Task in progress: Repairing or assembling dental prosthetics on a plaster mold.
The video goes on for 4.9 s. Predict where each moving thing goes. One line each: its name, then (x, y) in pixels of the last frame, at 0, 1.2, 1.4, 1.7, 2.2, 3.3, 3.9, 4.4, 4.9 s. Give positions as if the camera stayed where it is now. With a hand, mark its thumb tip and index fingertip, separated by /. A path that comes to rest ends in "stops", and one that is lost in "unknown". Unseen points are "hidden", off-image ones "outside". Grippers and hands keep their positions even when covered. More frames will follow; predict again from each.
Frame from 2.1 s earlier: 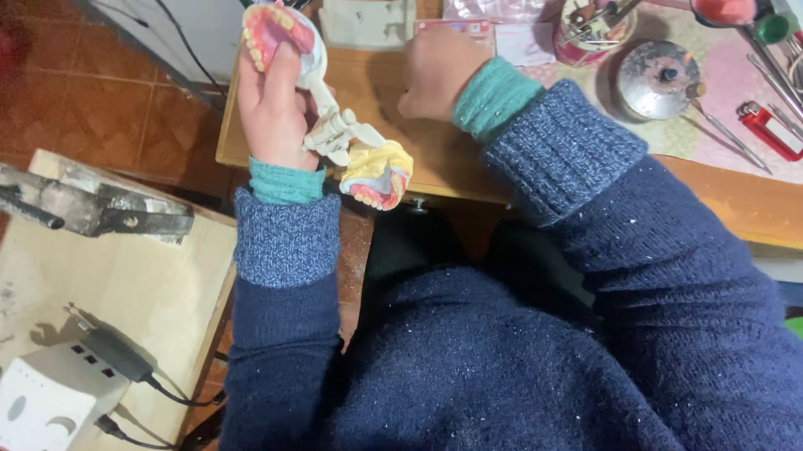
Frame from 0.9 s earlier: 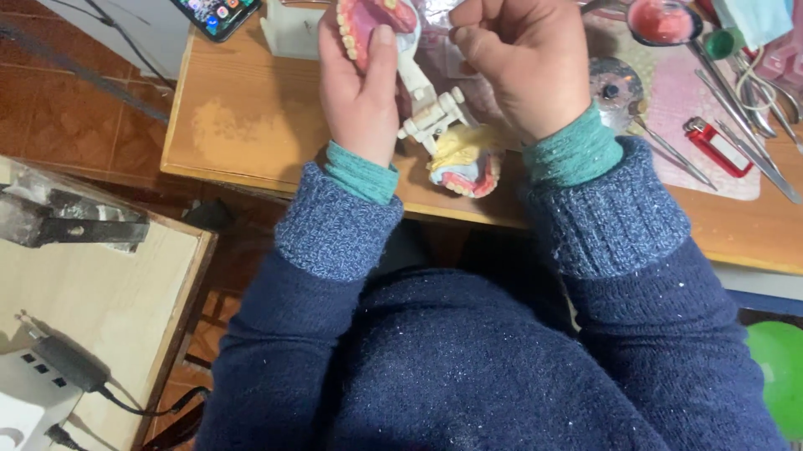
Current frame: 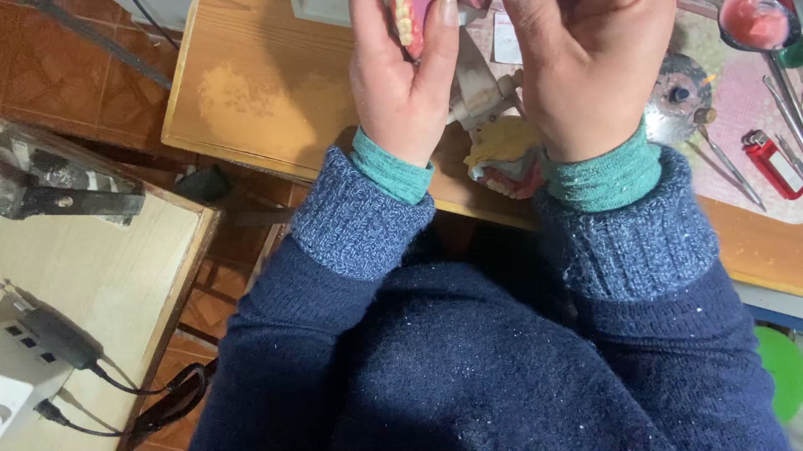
plaster denture molds on hinged articulator: (467, 90) (477, 98) (477, 96) (475, 97) (477, 99) stops
left hand: (448, 7)/outside (455, 11)/(427, 12) (452, 13)/(427, 13) (446, 12)/(421, 16) (451, 14)/(421, 16) (450, 18)/(424, 9) (454, 18)/(424, 8) (451, 16)/(424, 14) (451, 16)/(424, 3)
right hand: outside (495, 1)/outside (483, 8)/(497, 0) (490, 17)/(494, 13) (499, 12)/(511, 20) (492, 17)/(497, 13) (488, 19)/(496, 6) (490, 14)/(494, 8) (493, 10)/(496, 9)

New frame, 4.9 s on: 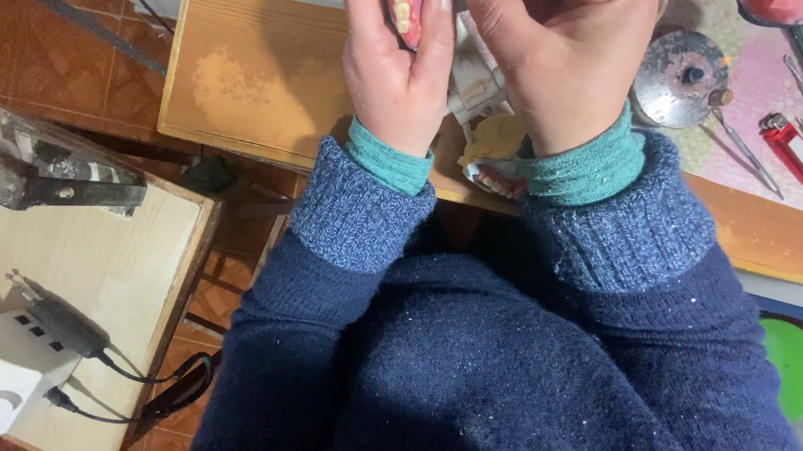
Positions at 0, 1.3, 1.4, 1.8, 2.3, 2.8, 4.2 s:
plaster denture molds on hinged articulator: (472, 90) (467, 108) (480, 107) (504, 106) (516, 110) (510, 120) (496, 136)
left hand: outside outside outside (461, 117)/(474, 20) (502, 216)/(522, 36) (527, 180)/(522, 45) (512, 204)/(519, 68)
right hand: outside (484, 212)/(500, 151) (486, 214)/(509, 151) (482, 189)/(537, 130) (489, 188)/(545, 130) (488, 203)/(538, 129) (531, 148)/(563, 153)

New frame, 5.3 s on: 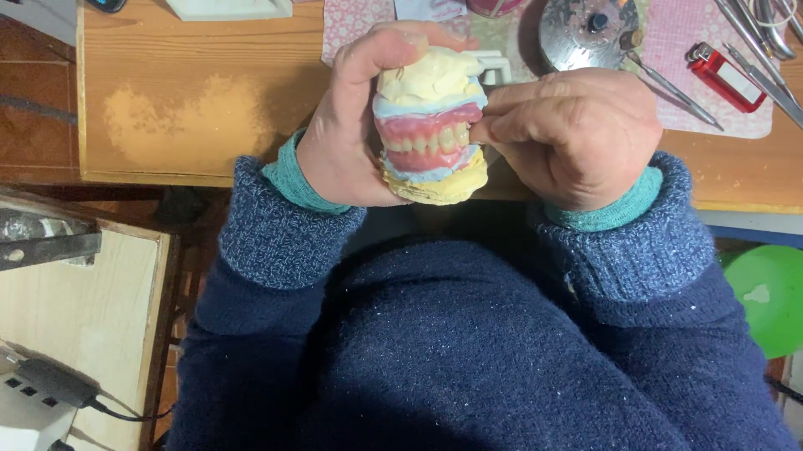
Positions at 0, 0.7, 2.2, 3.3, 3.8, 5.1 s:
plaster denture molds on hinged articulator: (430, 125) (432, 113) (434, 107) (436, 112) (433, 110) (427, 97)
metal wax carving knife: (678, 95) (678, 95) (678, 95) (678, 95) (678, 95) (760, 57)
left hand: (461, 187)/(424, 49) (467, 168)/(414, 47) (466, 169)/(413, 42) (464, 170)/(417, 54) (465, 178)/(415, 46) (432, 132)/(418, 35)
right hand: (482, 119)/(501, 127) (493, 120)/(541, 101) (520, 96)/(533, 76) (488, 117)/(469, 119) (489, 118)/(469, 122) (715, 49)/(713, 40)

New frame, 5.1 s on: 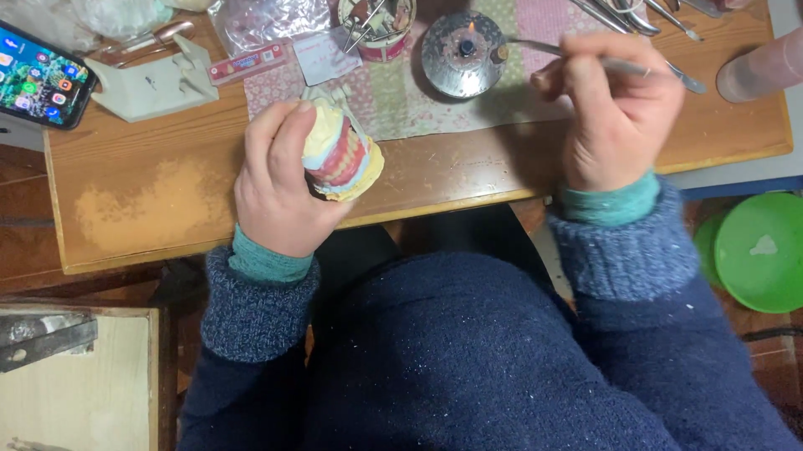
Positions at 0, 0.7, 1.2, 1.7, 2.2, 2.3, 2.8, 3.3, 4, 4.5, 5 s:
plaster denture molds on hinged articulator: (336, 150) (321, 140) (363, 120) (366, 118) (376, 126) stops
metal wax carving knife: (600, 59) (561, 38) (552, 45) (602, 11) (600, 10) (596, 11) (601, 10) (501, 119) (483, 126) (566, 56) (569, 57)
left hand: (358, 175)/(302, 107) (363, 187)/(261, 113) (399, 164)/(297, 98) (405, 171)/(309, 90) (410, 180)/(321, 97) (411, 181)/(322, 93) (411, 178)/(320, 98) (416, 183)/(311, 106) (415, 186)/(311, 103) (417, 180)/(309, 102) (416, 181)/(318, 104)
right hand: (572, 56)/(569, 47) (596, 25)/(558, 34) (596, 32)/(553, 39) (636, 8)/(590, 19) (621, 6)/(577, 6) (623, 5)/(574, 7) (639, 5)/(591, 12) (560, 104)/(525, 123) (529, 128)/(508, 126) (614, 43)/(572, 54) (614, 40)/(568, 51)

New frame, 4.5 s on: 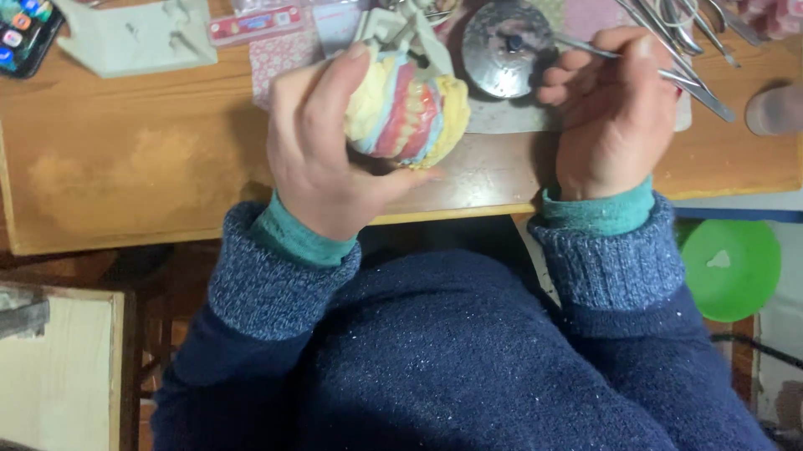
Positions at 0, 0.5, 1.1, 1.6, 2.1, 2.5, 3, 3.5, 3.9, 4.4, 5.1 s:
plaster denture molds on hinged articulator: (405, 103) (406, 107) (409, 109) (410, 110) (412, 109) (411, 109) (410, 109) (407, 116) (408, 116) (411, 115) (415, 117)
metal wax carving knife: (605, 54) (606, 56) (596, 62) (531, 135) (529, 131) (511, 165) (493, 186) (649, 15) (639, 14) (640, 16) (559, 140)
left hand: (438, 168)/(352, 66) (436, 168)/(358, 70) (441, 166)/(358, 72) (443, 172)/(358, 78) (443, 175)/(361, 77) (444, 169)/(360, 76) (442, 165)/(357, 78) (437, 172)/(362, 74) (438, 175)/(363, 77) stops
right hand: (652, 47)/(607, 53) (652, 43)/(602, 50) (646, 68)/(600, 64) (565, 146)/(529, 135) (558, 149)/(526, 131) (515, 189)/(500, 153) (485, 209)/(483, 177) (689, 12)/(635, 3) (679, 16)/(626, 6) (684, 23)/(630, 19) (612, 137)/(561, 134)

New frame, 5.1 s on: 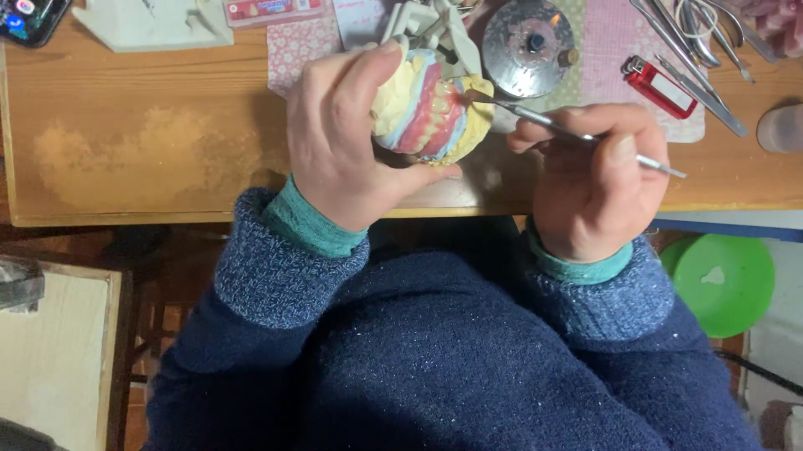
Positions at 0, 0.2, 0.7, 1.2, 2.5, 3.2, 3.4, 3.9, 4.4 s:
metal wax carving knife: (575, 134) (551, 146) (542, 152) (526, 168) (523, 189) (518, 179) (522, 175) (524, 191) (638, 91)
right hand: (629, 133)/(577, 127) (591, 160)/(553, 146) (567, 176)/(544, 140) (532, 187)/(522, 158) (516, 204)/(513, 178) (507, 190)/(507, 162) (511, 188)/(511, 161) (518, 200)/(517, 180) (656, 102)/(632, 93)

